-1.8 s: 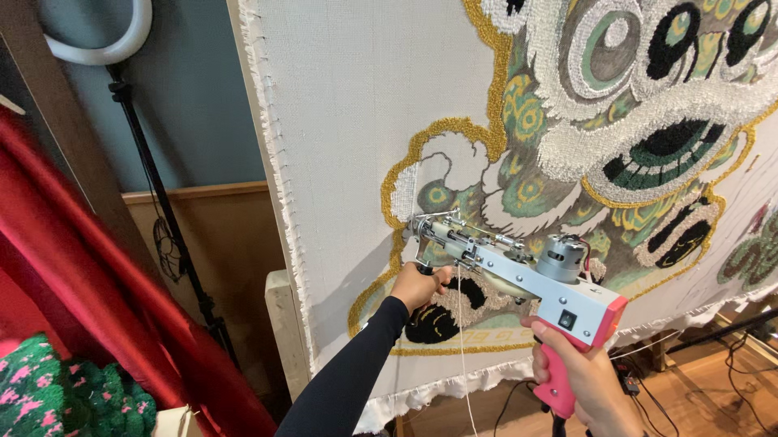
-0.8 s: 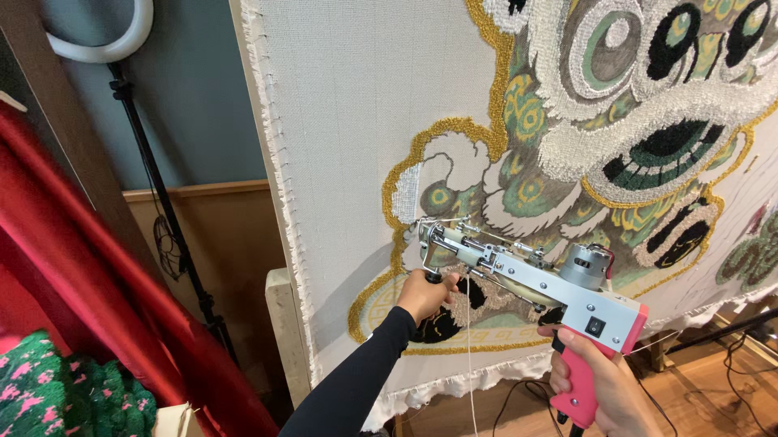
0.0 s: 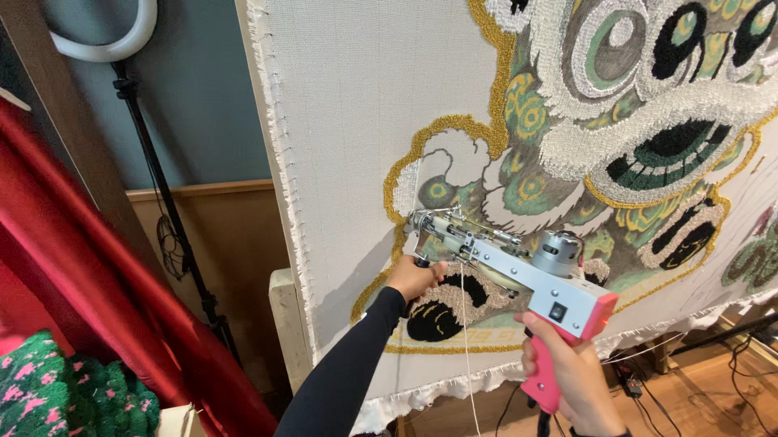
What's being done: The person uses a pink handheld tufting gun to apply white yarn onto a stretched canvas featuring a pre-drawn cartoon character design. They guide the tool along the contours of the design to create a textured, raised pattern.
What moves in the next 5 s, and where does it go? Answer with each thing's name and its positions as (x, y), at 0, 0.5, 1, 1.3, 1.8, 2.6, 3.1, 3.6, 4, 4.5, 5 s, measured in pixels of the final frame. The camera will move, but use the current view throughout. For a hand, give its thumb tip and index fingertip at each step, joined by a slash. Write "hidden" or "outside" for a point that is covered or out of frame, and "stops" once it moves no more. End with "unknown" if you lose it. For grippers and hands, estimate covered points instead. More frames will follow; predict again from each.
pink and silver tufting gun: (525, 274) (505, 275) (502, 270) (505, 266) (508, 257) (508, 244) (512, 239) (517, 226) (523, 221) stops
left hand: (445, 264)/(437, 278) (410, 259)/(399, 258) (405, 250)/(396, 252) (406, 246)/(397, 249) (408, 238)/(399, 240) (407, 230)/(397, 232) (408, 226)/(400, 225) (411, 211)/(402, 217) (414, 207)/(404, 208) stops
right hand: (530, 321)/(520, 322) (501, 319)/(498, 319) (494, 311)/(494, 313) (496, 308)/(495, 308) (499, 299)/(501, 300) (501, 289)/(500, 289) (503, 281)/(504, 286) (509, 269)/(508, 272) stops

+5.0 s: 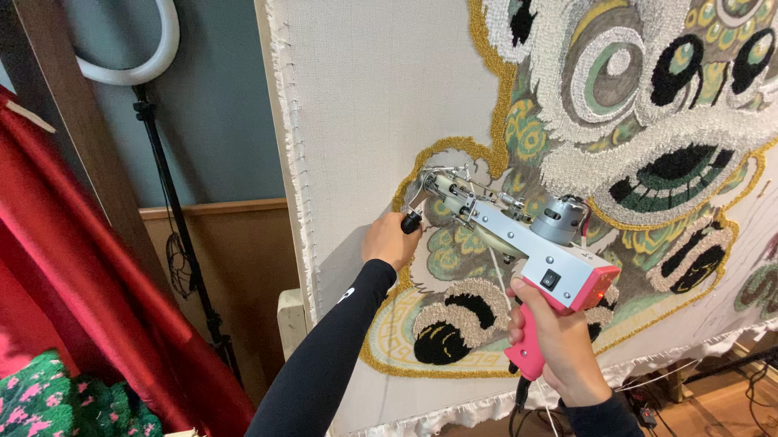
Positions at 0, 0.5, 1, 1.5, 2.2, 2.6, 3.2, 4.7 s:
pink and silver tufting gun: (528, 243) (532, 241) (530, 238) (529, 235) (531, 234) (558, 240) (667, 245) (525, 234)
white yarn strand: (502, 285) (502, 285) (502, 285) (502, 285) (502, 285) (502, 285) (502, 285) outside
left hand: (421, 227)/(410, 233) (421, 224)/(410, 228) (423, 220)/(414, 231) (423, 217)/(413, 229) (423, 213)/(411, 220) (461, 232)/(459, 234) (528, 264)/(538, 266) (439, 280)/(452, 285)
right hand: (517, 285)/(512, 292) (519, 283)/(512, 292) (518, 281)/(510, 287) (518, 281)/(514, 286) (518, 277)/(516, 285) (557, 291)/(540, 287) (733, 308)/(660, 296) (772, 222)/(769, 215)

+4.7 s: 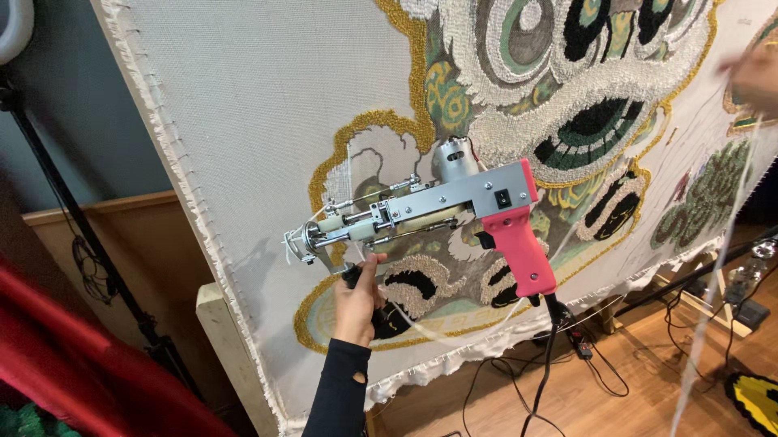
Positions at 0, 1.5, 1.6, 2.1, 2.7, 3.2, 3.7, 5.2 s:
pink and silver tufting gun: (452, 202) (532, 233) (534, 234) (530, 238) (497, 263) (490, 259) stops
white yarn strand: (720, 261) (387, 350) stops
left hand: (371, 257)/(386, 260) (425, 275)/(431, 276) (425, 276)/(431, 277) (425, 275)/(427, 279) (414, 271)/(411, 280) (409, 267)/(399, 279) stops
right hand: (679, 166)/(677, 160) (570, 253)/(561, 271) (572, 255)/(561, 275) (572, 263)/(549, 280) (515, 304)/(504, 310) (508, 300)/(498, 308) (509, 302)/(498, 308) (512, 299)/(506, 300)

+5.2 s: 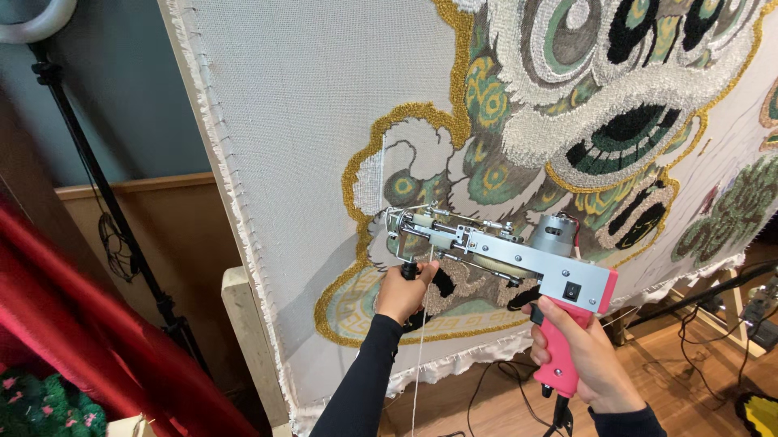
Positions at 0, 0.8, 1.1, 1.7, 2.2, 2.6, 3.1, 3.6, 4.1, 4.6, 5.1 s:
pink and silver tufting gun: (525, 261) (526, 261) (525, 260) (520, 257) (492, 252) (480, 261) (471, 260) (472, 253) (477, 250) (478, 244) (481, 239)
left hand: (436, 263)/(427, 278) (435, 263)/(427, 278) (435, 262)/(427, 276) (432, 259)/(419, 273) (409, 254)/(395, 270) (381, 254)/(365, 256) (375, 248)/(362, 252) (375, 244)/(360, 248) (378, 238)/(361, 245) (377, 234)/(362, 239) (379, 229)/(365, 235)
right hand: (547, 305)/(539, 305) (547, 305)/(539, 306) (546, 303)/(538, 306) (537, 298)/(529, 307) (497, 297)/(497, 303) (481, 302)/(481, 306) (465, 305)/(464, 307) (467, 299)/(464, 302) (469, 294)/(467, 295) (471, 288)/(467, 292) (474, 284)/(468, 285)

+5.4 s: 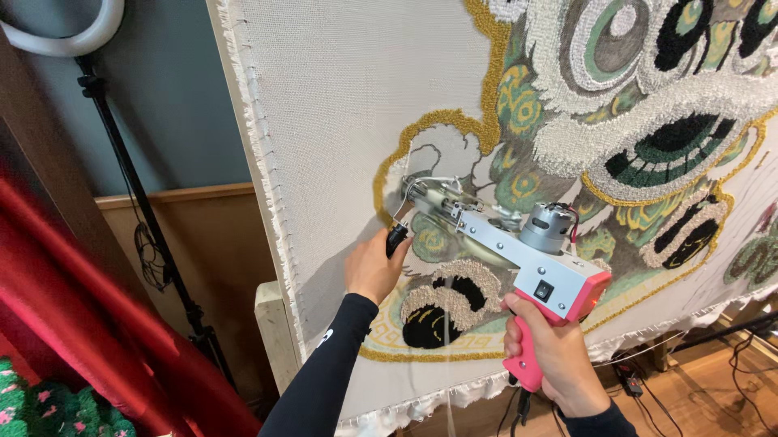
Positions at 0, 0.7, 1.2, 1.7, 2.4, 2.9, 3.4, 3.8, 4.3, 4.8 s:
pink and silver tufting gun: (519, 254) (527, 242) (530, 234) (532, 225) (543, 209) (544, 208) (569, 216) (626, 253) (606, 295) (577, 301)
left hand: (410, 240)/(394, 245) (413, 231)/(396, 237) (414, 223)/(396, 228) (413, 217)/(396, 223) (416, 202)/(398, 208) (417, 201)/(399, 208) (455, 213)/(441, 213) (506, 243)/(507, 242) (492, 280)/(490, 284) (469, 297)/(457, 299)
right hand: (513, 301)/(508, 305) (521, 291)/(514, 297) (524, 282)/(516, 292) (524, 273)/(516, 281) (533, 259)/(523, 268) (536, 259)/(523, 268) (567, 273)/(541, 267) (640, 316)/(599, 305) (620, 353)/(580, 345) (592, 354)/(557, 350)

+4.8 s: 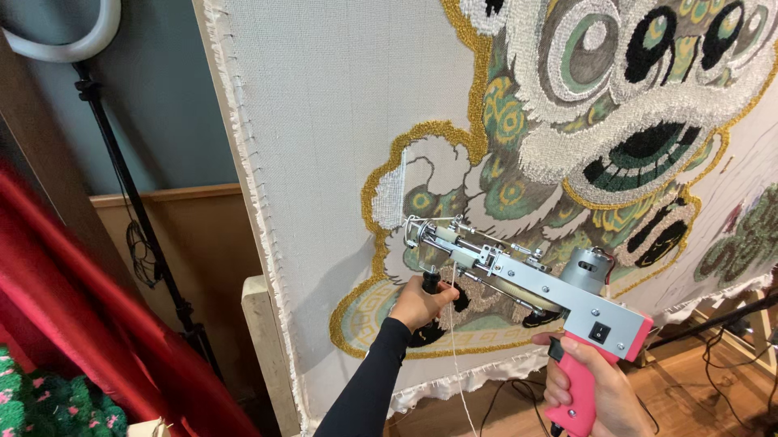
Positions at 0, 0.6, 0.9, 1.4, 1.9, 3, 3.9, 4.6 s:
pink and silver tufting gun: (557, 294) (545, 293) (539, 289) (514, 278) (491, 275) (493, 278) (498, 277) (563, 282)
left hand: (456, 291)/(445, 294) (454, 290)/(450, 291) (451, 288)/(447, 289) (436, 275)/(434, 278) (417, 257)/(417, 267) (417, 253)/(413, 263) (419, 251)/(415, 263) (473, 273)/(473, 281)
right hand: (568, 342)/(537, 340) (555, 341)/(525, 341) (547, 335)/(520, 337) (514, 322)/(499, 322) (484, 318)/(480, 323) (487, 320)/(481, 324) (489, 320)/(483, 323) (577, 336)/(547, 324)

